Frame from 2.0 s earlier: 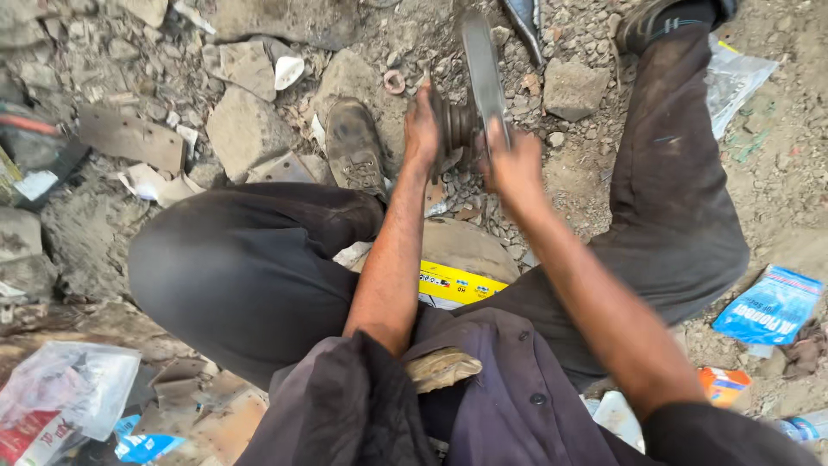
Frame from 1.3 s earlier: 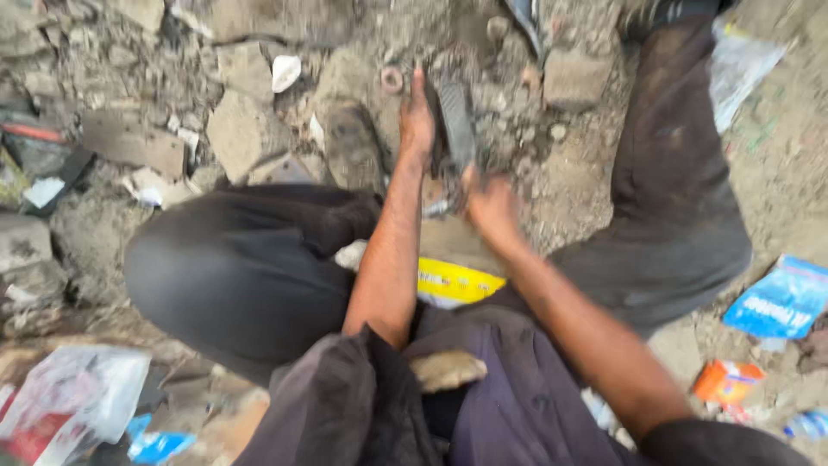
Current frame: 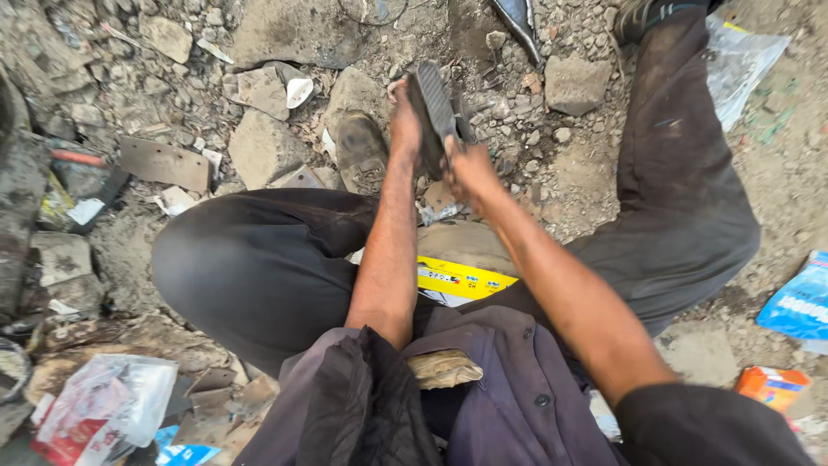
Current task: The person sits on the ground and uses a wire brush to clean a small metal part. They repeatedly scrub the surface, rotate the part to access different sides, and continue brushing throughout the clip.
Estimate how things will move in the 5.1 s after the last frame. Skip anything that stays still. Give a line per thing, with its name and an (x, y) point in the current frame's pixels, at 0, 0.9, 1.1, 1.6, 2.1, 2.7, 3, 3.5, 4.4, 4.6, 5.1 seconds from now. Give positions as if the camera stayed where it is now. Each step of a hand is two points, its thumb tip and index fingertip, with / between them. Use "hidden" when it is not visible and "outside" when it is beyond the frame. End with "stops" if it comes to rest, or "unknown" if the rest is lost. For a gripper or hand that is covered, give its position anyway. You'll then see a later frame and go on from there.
dark ribbed wire brush: (439, 110) (449, 118) (452, 137) (463, 114) (465, 141) (488, 147) (462, 178) (462, 133) (447, 146) (435, 84) (440, 104)
round flanged metal hub: (427, 128) (435, 135) (437, 138) (446, 145) (444, 167) (448, 127) (443, 124) (434, 123) (434, 112) (428, 122) (433, 122)
left hand: (398, 88)/(423, 100) (411, 89)/(426, 105) (415, 89)/(427, 97) (420, 103)/(441, 118) (436, 110)/(443, 127) (417, 88)/(434, 91) (407, 88)/(428, 96) (402, 76)/(426, 102) (394, 75)/(420, 90) (400, 77)/(426, 97) (408, 73)/(425, 91)
right hand: (449, 139)/(447, 166) (452, 141)/(447, 167) (459, 166)/(457, 193) (462, 131)/(460, 158) (469, 168)/(471, 190) (488, 183)/(484, 196) (472, 212)/(482, 210) (474, 172)/(481, 174) (454, 181)/(459, 195) (444, 112)/(446, 122) (445, 142)/(455, 155)

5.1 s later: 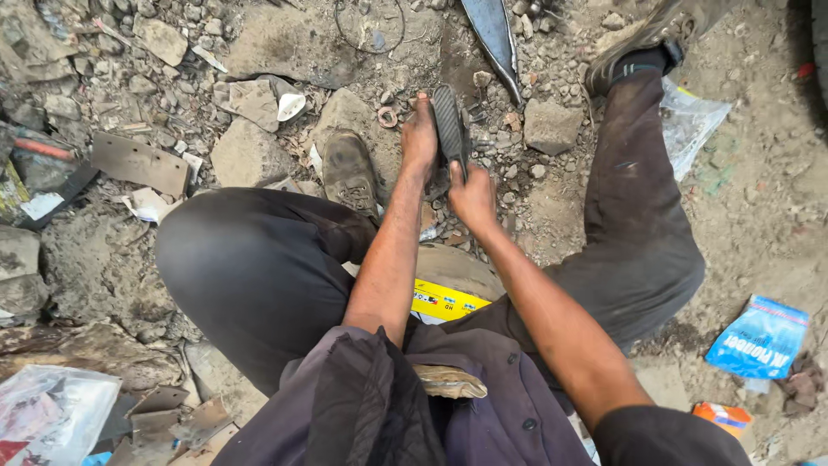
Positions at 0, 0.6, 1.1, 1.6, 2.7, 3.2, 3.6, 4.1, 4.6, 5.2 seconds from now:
dark ribbed wire brush: (450, 129) (447, 189) (433, 164) (429, 143) (476, 138) (457, 141) (473, 137) (469, 158) (480, 166) (484, 121)
round flanged metal hub: (439, 145) (430, 133) (424, 139) (421, 152) (430, 154) (424, 157) (423, 157) (426, 161) (443, 152) (449, 155)
left hand: (421, 97)/(433, 115) (396, 91)/(404, 105) (390, 94)/(406, 104) (391, 103)/(407, 118) (394, 113)/(412, 126) (406, 116)/(411, 127) (401, 121)/(408, 133) (417, 115)/(432, 124) (434, 107)/(448, 120) (440, 116)/(455, 128)
right hand: (453, 165)/(459, 178) (459, 226)/(469, 235) (438, 196)/(448, 206) (436, 177)/(446, 188) (467, 193)/(465, 203) (458, 193)/(458, 194) (470, 188)/(470, 186) (470, 198)/(471, 196) (479, 208)/(483, 207) (479, 164)/(470, 168)

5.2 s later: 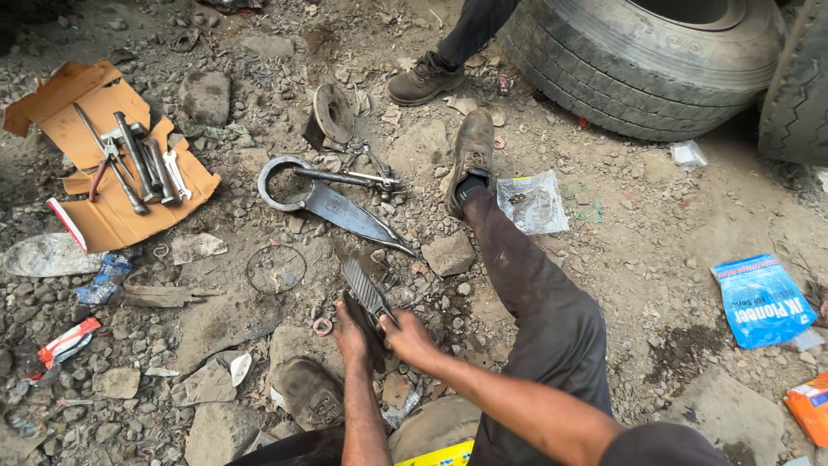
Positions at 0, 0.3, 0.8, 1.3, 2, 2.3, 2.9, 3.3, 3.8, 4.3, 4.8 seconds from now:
dark ribbed wire brush: (366, 293) (376, 315) (381, 307) (380, 305) (364, 336) (328, 302) (357, 333) (365, 339) (334, 276) (358, 315) (366, 354)
round flanged metal hub: (364, 330) (363, 335) (363, 333) (361, 329) (347, 323) (337, 323) (337, 316) (347, 314) (349, 323) (349, 330) (340, 343)
left hand: (336, 311)/(355, 309) (334, 308)/(347, 310) (332, 309)/(356, 310) (324, 314)/(344, 311) (304, 307)/(316, 308) (299, 311)/(328, 308) (297, 305)/(323, 307) (304, 306)/(324, 306) (306, 319)/(321, 317) (310, 320)/(330, 316) (308, 320)/(321, 319)
right hand: (384, 322)/(382, 329) (390, 341)/(386, 355) (395, 333)/(390, 347) (394, 333)/(390, 347) (388, 361)/(397, 378) (346, 311)/(347, 327) (379, 354)/(392, 362) (384, 361)/(395, 366) (361, 312)/(366, 322) (381, 351)/(389, 361) (395, 370)/(402, 366)

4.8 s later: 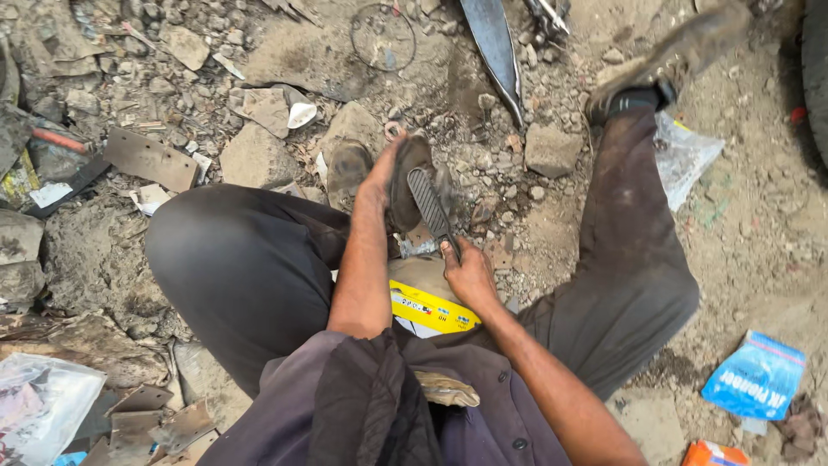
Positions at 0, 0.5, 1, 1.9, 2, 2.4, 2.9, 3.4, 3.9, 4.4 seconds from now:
dark ribbed wire brush: (431, 208) (457, 187) (428, 173) (419, 180) (428, 210) (424, 170) (434, 225) (417, 158) (446, 223) (447, 227)
round flanged metal hub: (410, 179) (429, 167) (418, 160) (414, 156) (419, 158) (413, 166) (416, 158) (409, 164) (420, 158) (422, 158)
left hand: (403, 135)/(408, 143) (424, 136)/(419, 136) (391, 126)/(414, 135) (385, 130)/(418, 143) (385, 131)/(403, 138) (386, 130)/(392, 121) (382, 123)/(395, 158) (380, 131)/(409, 148) (384, 129)/(396, 132) (390, 130)/(404, 158)
right hand: (445, 242)/(450, 243) (457, 226)/(454, 230) (432, 204)/(435, 209) (425, 212)/(432, 218) (433, 245)/(434, 256) (429, 203)/(422, 222) (444, 253)/(436, 274) (427, 187)/(418, 200) (456, 244)/(449, 258) (456, 233)/(446, 251)

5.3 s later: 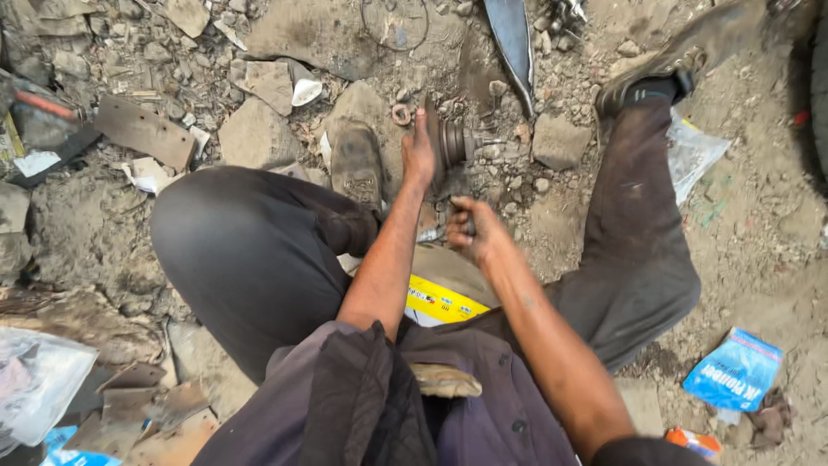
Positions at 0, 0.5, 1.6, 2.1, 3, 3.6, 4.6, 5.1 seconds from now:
dark ribbed wire brush: (463, 197) (509, 125) (518, 186) (515, 182) (483, 180) (454, 174) (472, 219) (486, 147)
round flanged metal hub: (448, 144) (445, 151) (438, 227) (459, 193) (441, 173) (433, 173) (445, 166) (440, 170)
left hand: (417, 116)/(422, 149) (416, 124)/(425, 156) (478, 196)/(453, 191) (468, 152)/(450, 152) (437, 125)/(428, 136) (433, 120)/(432, 130) (430, 118)/(432, 136) (425, 122)/(423, 132)
right hand: (456, 202)/(467, 215) (486, 170)/(489, 178) (493, 209)/(495, 212) (494, 211)/(495, 212) (475, 222)/(505, 183) (449, 205)/(461, 181) (476, 254)/(483, 230) (470, 196)/(515, 164)

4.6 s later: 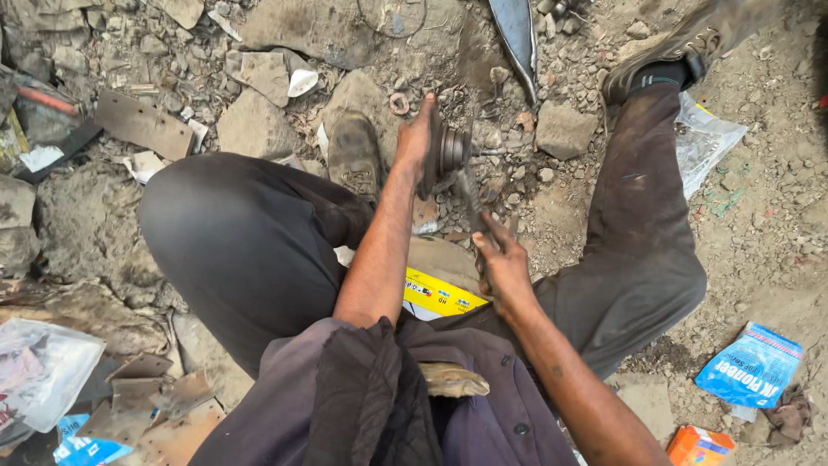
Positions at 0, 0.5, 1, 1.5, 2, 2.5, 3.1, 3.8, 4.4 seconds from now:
dark ribbed wire brush: (470, 203) (481, 127) (453, 212) (524, 137) (450, 190) (450, 206) (573, 158) (517, 159) (461, 176)
round flanged metal hub: (445, 149) (440, 153) (443, 148) (443, 153) (432, 164) (423, 184) (468, 162) (453, 160) (446, 157)
left hand: (427, 100)/(432, 119) (422, 103)/(423, 114) (396, 100)/(426, 101) (413, 105)/(426, 119) (422, 110)/(431, 126) (443, 132)/(429, 136) (464, 117)/(464, 126) (440, 126)/(436, 135) (431, 117)/(441, 154)
right hand: (474, 239)/(482, 215) (465, 180)/(512, 144) (456, 249)/(450, 265) (484, 189)/(474, 191) (453, 219)/(449, 234) (455, 244)/(451, 253) (543, 188)/(527, 193) (508, 197)/(494, 203) (463, 223)/(467, 230)

